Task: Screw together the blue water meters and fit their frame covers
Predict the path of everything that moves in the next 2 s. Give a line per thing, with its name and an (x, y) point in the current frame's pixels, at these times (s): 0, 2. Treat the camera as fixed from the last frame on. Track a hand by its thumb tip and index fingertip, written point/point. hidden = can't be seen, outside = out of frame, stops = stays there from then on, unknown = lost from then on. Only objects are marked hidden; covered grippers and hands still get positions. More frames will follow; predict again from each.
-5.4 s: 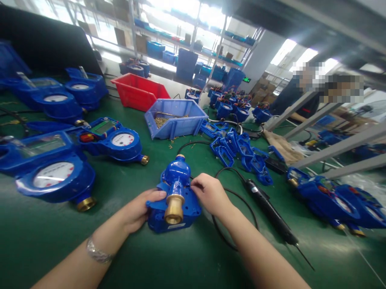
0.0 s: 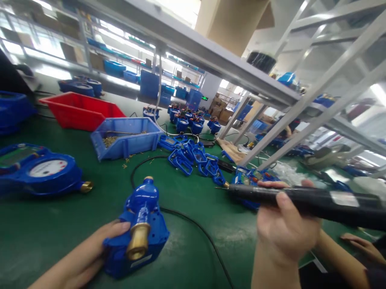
left hand: (133, 218)/(140, 221) outside

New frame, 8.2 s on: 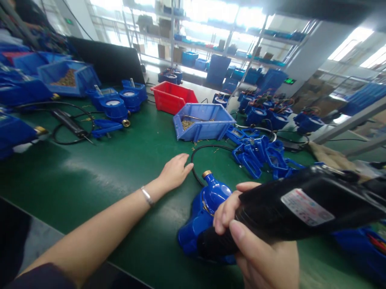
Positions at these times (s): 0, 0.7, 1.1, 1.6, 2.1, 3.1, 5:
black electric screwdriver: (289, 210) (307, 187) (307, 193) (300, 191) (286, 203) (286, 247) (295, 226)
left hand: (194, 166)/(192, 159) (202, 131)/(195, 124) (204, 137)/(196, 140) (201, 128)/(195, 126) (194, 150)/(191, 149) (206, 213)/(203, 222) unknown
right hand: (232, 214)/(242, 189) (244, 216)/(252, 184) (243, 221)/(250, 189) (242, 223)/(249, 187) (240, 218)/(250, 190) (238, 238)/(250, 199) (234, 194)/(244, 183)

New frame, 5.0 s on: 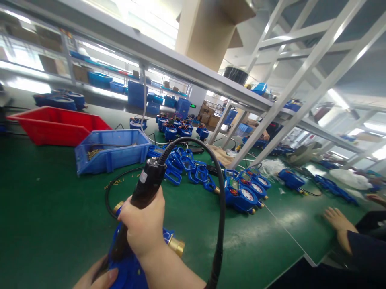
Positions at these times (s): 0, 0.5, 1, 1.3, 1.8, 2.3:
blue water meter with brass fittings: hidden (132, 251) (126, 244) (126, 244) (125, 246) (96, 268)
black electric screwdriver: (140, 205) (223, 153) (208, 191) (204, 201) (210, 215) (210, 215)
right hand: (124, 205)/(134, 191) (195, 163)/(203, 152) unknown

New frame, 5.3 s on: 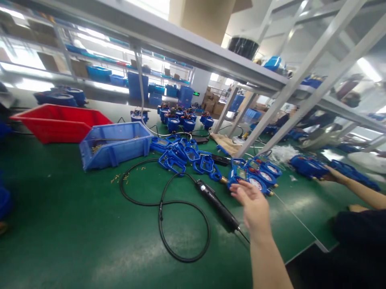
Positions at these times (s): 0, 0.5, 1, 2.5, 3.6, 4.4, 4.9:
blue water meter with brass fittings: (244, 181) (244, 186) (236, 188) (119, 259) outside stops
blue plastic frame cover: (173, 162) (173, 162) (173, 162) (170, 160) (176, 237) (159, 252) (168, 232)
right hand: (238, 184)/(238, 181) (258, 180)/(259, 181) (244, 181)/(240, 181) (166, 169)/(170, 163) (161, 224)/(152, 236) (176, 225)/(137, 242) (184, 225)/(153, 216)

